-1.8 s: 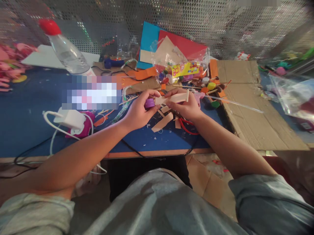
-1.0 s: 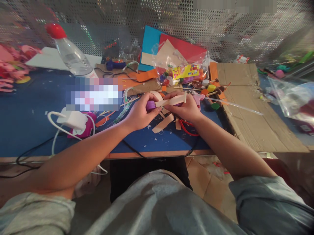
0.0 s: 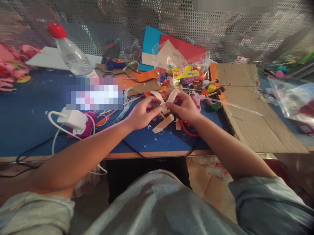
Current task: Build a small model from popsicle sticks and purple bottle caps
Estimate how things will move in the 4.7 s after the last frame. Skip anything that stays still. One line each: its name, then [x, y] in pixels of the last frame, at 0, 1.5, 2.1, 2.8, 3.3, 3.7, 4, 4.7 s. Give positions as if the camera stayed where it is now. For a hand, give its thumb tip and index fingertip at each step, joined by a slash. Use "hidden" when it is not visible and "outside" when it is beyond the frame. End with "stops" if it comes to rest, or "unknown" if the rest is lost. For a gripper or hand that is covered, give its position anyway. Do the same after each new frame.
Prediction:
popsicle stick model with purple bottle caps: [165, 105] [157, 101] [164, 113] [166, 123] [155, 94] [149, 90] [151, 92] [149, 90]
pink hot glue gun: [197, 99] [197, 99] [197, 99] [197, 99] [197, 99] [197, 99] [197, 99] [204, 90]
short stack of popsicle sticks: hidden hidden hidden hidden hidden [189, 75] [172, 90] [172, 90]
left hand: [163, 109]/[160, 105] [160, 104]/[154, 96] [166, 119]/[156, 114] [171, 133]/[163, 124] [157, 95]/[155, 95] [153, 93]/[151, 88] [156, 96]/[152, 89] [157, 96]/[145, 91]
right hand: [164, 104]/[165, 97] [166, 99]/[166, 95] [175, 98]/[170, 96] [159, 104]/[157, 105] [148, 102]/[151, 100] [187, 72]/[191, 73] [187, 94]/[186, 88] [197, 95]/[203, 98]

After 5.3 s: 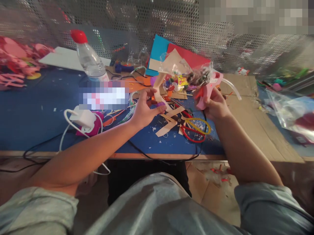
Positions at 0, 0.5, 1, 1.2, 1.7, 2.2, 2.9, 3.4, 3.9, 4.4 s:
popsicle stick model with purple bottle caps: [158, 94] [165, 98] [168, 101] stops
pink hot glue gun: [207, 84] [207, 99] [196, 105] stops
left hand: [172, 107]/[156, 93] [178, 115]/[162, 92] [177, 122]/[165, 93] stops
right hand: [203, 99]/[200, 94] [194, 108]/[197, 110] [184, 114]/[184, 112] [181, 116]/[181, 111] [179, 117]/[180, 110] [180, 115]/[181, 110] stops

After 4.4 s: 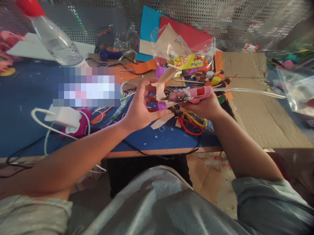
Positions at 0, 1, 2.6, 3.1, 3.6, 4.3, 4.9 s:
popsicle stick model with purple bottle caps: [161, 89] [159, 87] [159, 88] [152, 85] [150, 83] [153, 85] [153, 85]
pink hot glue gun: [194, 94] [198, 94] [195, 91] [223, 76] [218, 97] [213, 103] [209, 102]
left hand: [173, 116]/[159, 81] [169, 111]/[155, 81] [170, 111]/[156, 84] [164, 102]/[146, 81] [163, 101]/[146, 80] [166, 103]/[149, 82] [165, 102]/[149, 82]
right hand: [177, 105]/[177, 99] [179, 102]/[183, 99] [178, 101]/[183, 97] [208, 85]/[210, 86] [210, 102]/[211, 102] [213, 106]/[221, 116] [206, 110]/[212, 103]

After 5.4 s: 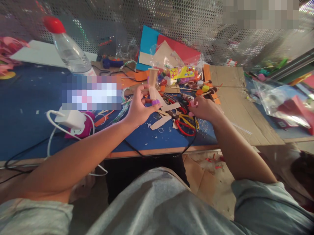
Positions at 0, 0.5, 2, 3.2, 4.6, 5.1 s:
popsicle stick model with purple bottle caps: [153, 91] [153, 90] [158, 94] [163, 100] stops
pink hot glue gun: [193, 104] hidden [199, 103] hidden hidden hidden
short stack of popsicle sticks: [172, 90] [172, 90] [174, 97] [171, 101] [167, 106] [167, 107]
left hand: [164, 106]/[149, 88] [164, 105]/[150, 87] [168, 112]/[156, 91] [170, 120]/[165, 98] stops
right hand: [190, 108]/[192, 106] [183, 105]/[183, 106] [172, 101]/[173, 101] [172, 103]/[174, 93] [168, 107]/[168, 101] [168, 108]/[166, 102]

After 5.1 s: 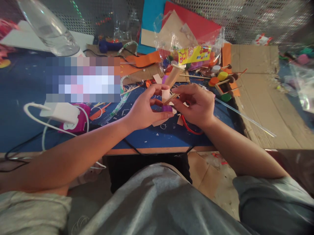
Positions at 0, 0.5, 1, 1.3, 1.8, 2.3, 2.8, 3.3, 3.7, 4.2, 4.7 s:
short stack of popsicle sticks: [171, 99] [171, 98] [171, 99] [171, 99] [171, 99] [172, 99] [171, 99] [173, 98] [172, 97] [166, 90] [167, 88]
left hand: [174, 117]/[169, 89] [174, 116]/[170, 90] [174, 116]/[169, 90] [174, 117]/[170, 90] [174, 117]/[169, 89] [174, 116]/[169, 89] [174, 117]/[169, 90] [176, 118]/[170, 91] [176, 118]/[169, 90] [174, 107]/[165, 87] [175, 108]/[163, 86]
right hand: [172, 101]/[170, 93] [172, 101]/[170, 93] [171, 101]/[171, 93] [172, 101]/[170, 93] [171, 101]/[171, 92] [172, 101]/[171, 93] [172, 101]/[171, 94] [173, 102]/[173, 88] [175, 101]/[175, 83] [182, 97]/[179, 84] [173, 102]/[178, 108]

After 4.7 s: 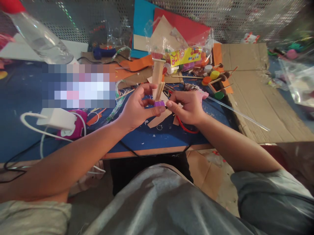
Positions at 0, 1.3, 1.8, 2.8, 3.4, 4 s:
popsicle stick model with purple bottle caps: [158, 90] [165, 92] [161, 103] [156, 88] [156, 88] [153, 92]
short stack of popsicle sticks: [160, 91] [173, 113] [171, 122] [176, 78] [167, 75] [166, 80]
left hand: [168, 110]/[156, 89] [156, 105]/[155, 87] [154, 98]/[164, 100] [144, 83]/[142, 82] [138, 78]/[142, 88] [139, 79]/[139, 82]
right hand: [165, 104]/[172, 109] [161, 120]/[164, 108] [164, 133]/[161, 117] [176, 83]/[171, 96] [172, 85]/[176, 91] [162, 96]/[166, 95]

